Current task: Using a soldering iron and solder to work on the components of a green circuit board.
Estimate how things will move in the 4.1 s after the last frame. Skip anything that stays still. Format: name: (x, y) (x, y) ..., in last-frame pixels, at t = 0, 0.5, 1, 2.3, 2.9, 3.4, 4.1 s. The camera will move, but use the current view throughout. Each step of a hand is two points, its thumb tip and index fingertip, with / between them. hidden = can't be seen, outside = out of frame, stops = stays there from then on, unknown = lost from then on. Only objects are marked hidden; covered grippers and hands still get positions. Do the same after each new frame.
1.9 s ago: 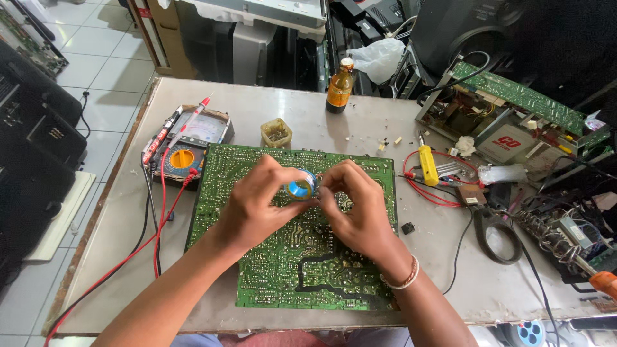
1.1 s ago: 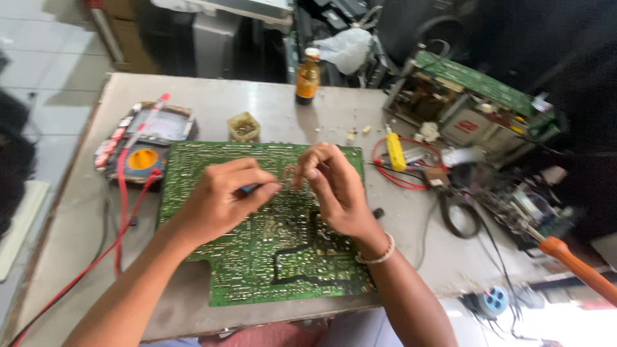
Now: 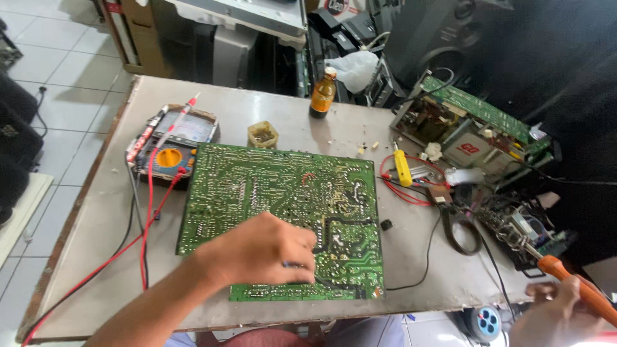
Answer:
blue spool of solder wire: (288, 264) hidden hidden (254, 216) (182, 149) (179, 153) (172, 163)
orange-handled soldering iron: (553, 267) (555, 278) (556, 289) (332, 159) (330, 171) (318, 173) (294, 176)
left hand: (315, 283)/(304, 278) (314, 284)/(302, 299) (322, 288)/(311, 299) (289, 228)/(280, 229) (222, 152)/(219, 145) (209, 165)/(213, 144) (211, 172)/(208, 169)

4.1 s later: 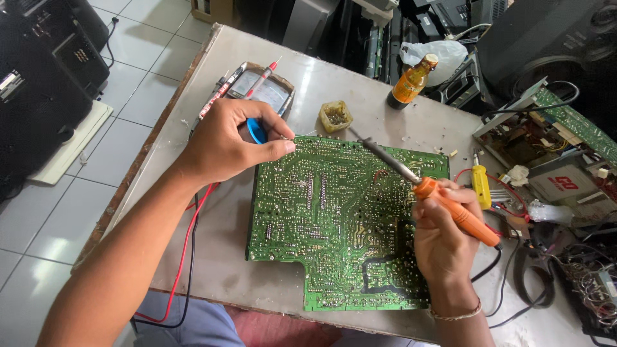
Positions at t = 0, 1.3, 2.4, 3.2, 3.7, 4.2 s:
blue spool of solder wire: (255, 130) (256, 170) (263, 181) (264, 184) stops
orange-handled soldering iron: (426, 189) (416, 220) (401, 227) (401, 227) (401, 230) (390, 254)
left hand: (293, 149)/(290, 145) (291, 185)/(283, 186) (285, 199)/(281, 202) stops
right hand: (433, 207)/(449, 203) (431, 231)/(437, 234) (417, 235)/(422, 237) (417, 235)/(420, 238) (415, 239)/(421, 243) (395, 266)/(404, 268)

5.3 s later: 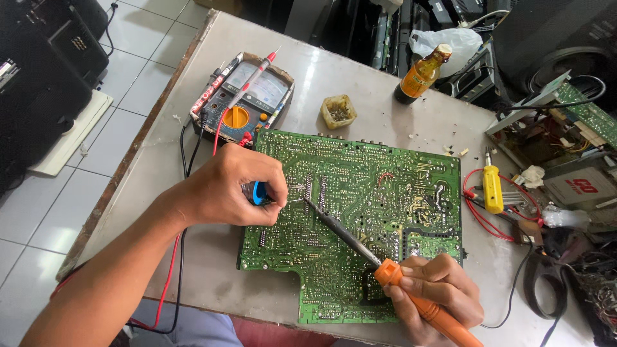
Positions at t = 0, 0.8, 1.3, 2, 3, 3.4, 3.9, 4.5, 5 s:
blue spool of solder wire: (256, 193) (258, 192) (258, 192) (251, 187) (255, 193) (256, 194) (258, 193) (250, 179) (249, 172)
left hand: (274, 205)/(275, 211) (276, 204)/(276, 210) (278, 205)/(277, 211) (278, 203)/(274, 207) (276, 206)/(273, 211) (277, 208)/(274, 213) (279, 206)/(275, 211) (279, 185)/(276, 195) (280, 175)/(275, 181)

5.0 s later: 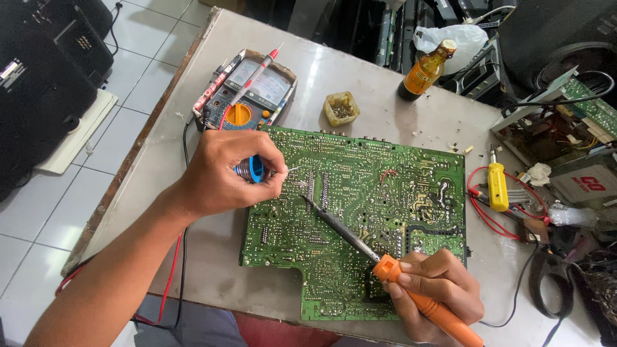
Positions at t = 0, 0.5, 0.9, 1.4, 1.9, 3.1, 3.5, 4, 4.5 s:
blue spool of solder wire: (252, 169) (232, 139) (218, 102) (236, 99) (253, 96) stops
left hand: (283, 172)/(278, 177) (263, 134)/(256, 130) (249, 99)/(240, 92) (279, 93)/(278, 83) (267, 112)/(268, 101) (271, 186)/(273, 176) (277, 185)/(285, 171) (274, 182)/(286, 167) (271, 176)/(282, 176)

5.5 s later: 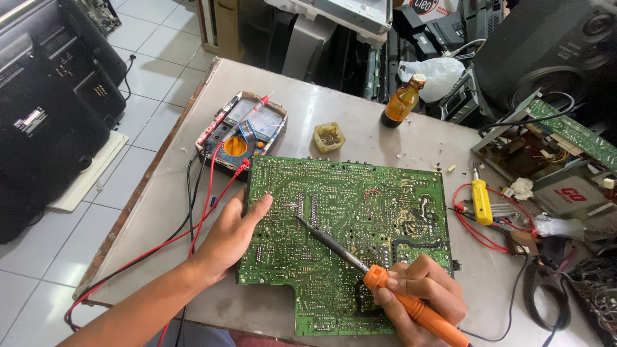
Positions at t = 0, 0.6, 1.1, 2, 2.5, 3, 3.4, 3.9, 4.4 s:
blue spool of solder wire: (247, 131) (247, 131) (247, 131) (247, 131) (247, 131) (247, 131) (248, 134) (249, 138) (242, 143)
orange-handled soldering iron: (376, 278) (375, 278) (376, 277) (386, 269) (428, 199) (431, 199) (426, 203) (419, 207) (416, 209)
left hand: (268, 201)/(278, 193) (266, 199)/(280, 190) (265, 201)/(275, 190) (265, 201)/(272, 184) (260, 197)/(273, 188) (246, 148)/(256, 134) (258, 136)/(263, 120) (267, 144)/(262, 143) (259, 128)/(262, 130)
right hand: (379, 291)/(391, 293) (379, 291)/(391, 293) (380, 289)/(391, 293) (393, 284)/(403, 283) (446, 213)/(453, 215) (448, 208)/(456, 215) (443, 210)/(450, 218) (436, 215)/(441, 220) (432, 215)/(437, 223)

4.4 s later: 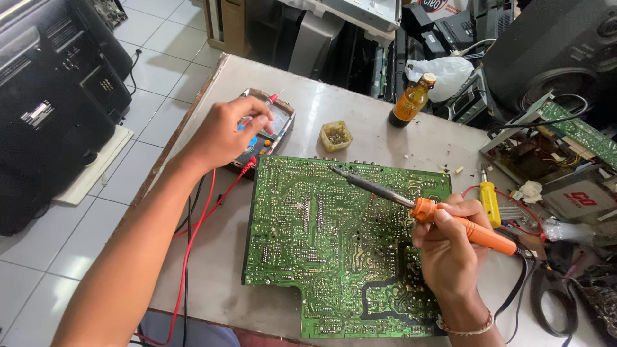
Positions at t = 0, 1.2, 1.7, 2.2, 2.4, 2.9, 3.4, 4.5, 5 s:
orange-handled soldering iron: (424, 210) (399, 226) (392, 227) (392, 227) (392, 226) (393, 226) (392, 228) (393, 233) (392, 233)
left hand: (265, 125)/(269, 128) (274, 199)/(268, 203) (277, 199)/(269, 204) (276, 199)/(269, 207) (274, 200)/(269, 210) (276, 201)/(270, 212) (276, 201)/(269, 211) (279, 207)/(274, 215) (280, 206)/(274, 215)
right hand: (440, 217)/(446, 225) (414, 230)/(420, 235) (407, 232)/(413, 237) (406, 232)/(414, 238) (406, 231)/(413, 238) (406, 231)/(412, 239) (405, 232)/(413, 241) (407, 237)/(414, 244) (405, 237)/(413, 244)

